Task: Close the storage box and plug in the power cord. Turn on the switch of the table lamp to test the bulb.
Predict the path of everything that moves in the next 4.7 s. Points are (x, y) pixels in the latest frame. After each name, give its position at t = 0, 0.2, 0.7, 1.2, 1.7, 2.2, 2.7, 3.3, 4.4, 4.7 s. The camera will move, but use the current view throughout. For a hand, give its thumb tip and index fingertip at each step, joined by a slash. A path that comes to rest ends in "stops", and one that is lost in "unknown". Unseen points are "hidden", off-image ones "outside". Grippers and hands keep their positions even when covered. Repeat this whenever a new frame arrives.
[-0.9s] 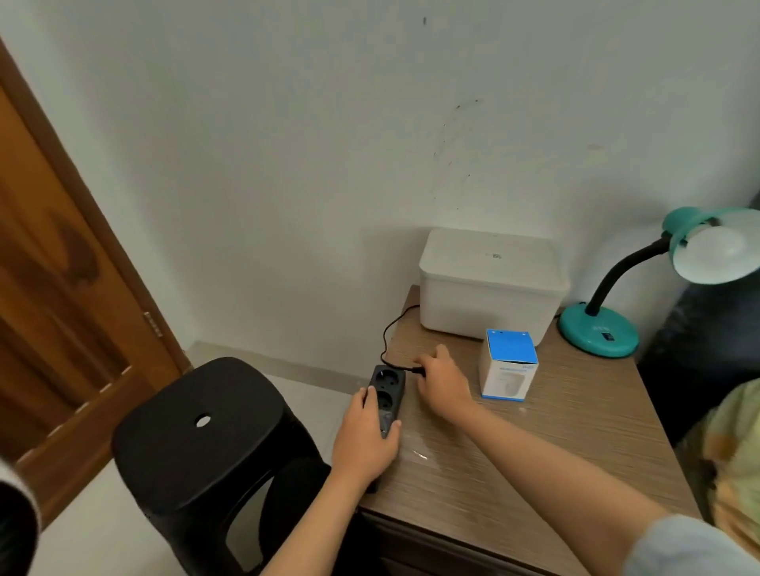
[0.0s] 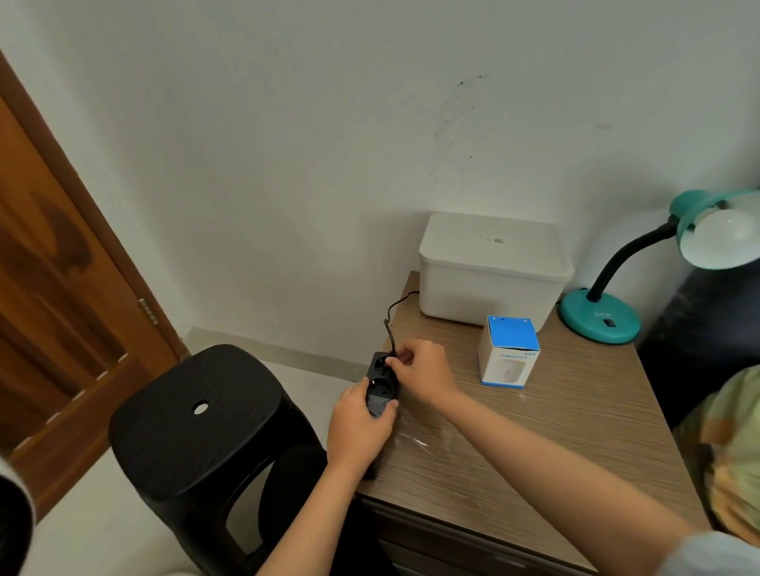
left hand: (398, 399)/(379, 380) (398, 399)/(383, 384) (397, 398)/(382, 383) (398, 399)/(380, 380) (458, 411)/(446, 387) (600, 382)/(587, 363) (597, 368)/(580, 340) stops
right hand: (388, 356)/(392, 359) (385, 362)/(391, 365) (381, 356)/(385, 358) (383, 362)/(387, 363) (493, 427)/(493, 431) (621, 362)/(624, 349) (598, 333)/(611, 317) stops

